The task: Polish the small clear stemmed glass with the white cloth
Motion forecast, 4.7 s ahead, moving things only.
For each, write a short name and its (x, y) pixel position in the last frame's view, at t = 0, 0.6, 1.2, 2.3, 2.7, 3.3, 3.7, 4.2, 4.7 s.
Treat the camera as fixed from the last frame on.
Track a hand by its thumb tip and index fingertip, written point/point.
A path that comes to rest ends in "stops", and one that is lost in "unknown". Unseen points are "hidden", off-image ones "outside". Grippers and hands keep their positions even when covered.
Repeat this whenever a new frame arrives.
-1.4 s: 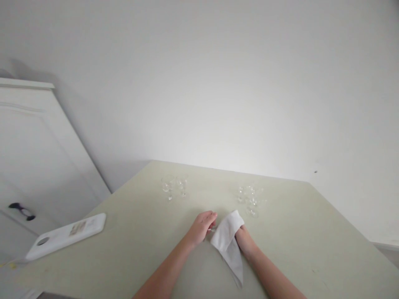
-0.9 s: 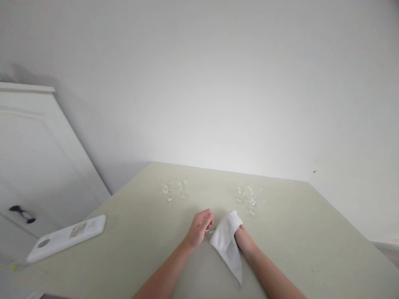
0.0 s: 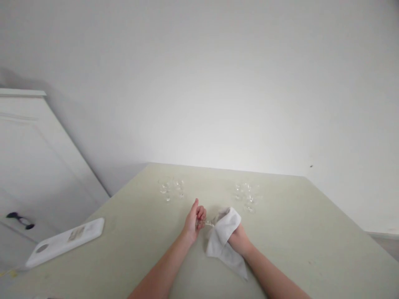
small clear stemmed glass: (213, 223) (212, 221) (216, 229) (215, 225) (213, 214) (228, 212) (228, 210) (218, 216) (218, 218)
white cloth: (223, 239) (225, 239) (231, 245) (234, 244) (229, 235) (230, 228) (231, 226) (224, 236) (225, 237)
left hand: (199, 200)/(199, 218) (199, 199)/(195, 216) (204, 203)/(200, 220) (202, 202)/(199, 217) (199, 202)/(195, 218) (221, 220)/(218, 230) (217, 217)/(214, 214) (217, 218)/(220, 207) (218, 219)/(219, 206)
right hand: (220, 226)/(219, 222) (222, 229)/(217, 221) (221, 230)/(219, 228) (224, 233)/(223, 232) (227, 222)/(221, 218) (224, 221)/(225, 222) (222, 225)/(219, 222) (218, 239)/(216, 234) unknown

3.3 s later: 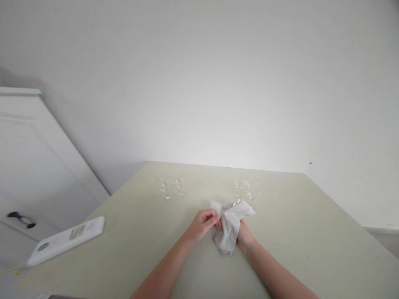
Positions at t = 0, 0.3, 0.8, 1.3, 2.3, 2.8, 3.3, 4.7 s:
small clear stemmed glass: (227, 208) (227, 207) (217, 213) (218, 214) (217, 215) (206, 208) (207, 213) (209, 208)
white cloth: (229, 224) (230, 222) (223, 232) (224, 233) (225, 235) (226, 229) (221, 234) (220, 235)
left hand: (220, 216)/(218, 226) (216, 214)/(213, 211) (216, 215)/(219, 204) (217, 215)/(219, 203) (219, 221)/(220, 211) (211, 212)/(209, 201) (218, 218)/(209, 202) (219, 213)/(210, 200)
right hand: (223, 218)/(224, 219) (221, 221)/(218, 218) (217, 235)/(215, 231) unknown

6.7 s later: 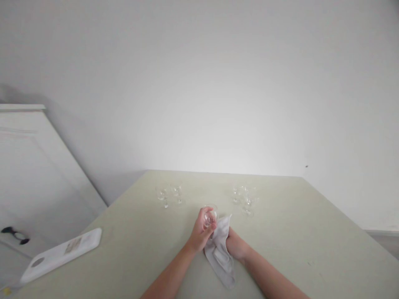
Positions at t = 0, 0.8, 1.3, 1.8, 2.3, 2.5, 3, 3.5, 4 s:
right hand: (212, 239)/(208, 236) (211, 244)/(206, 233) (212, 244)/(207, 235) (211, 244)/(206, 234) (210, 247)/(205, 236) stops

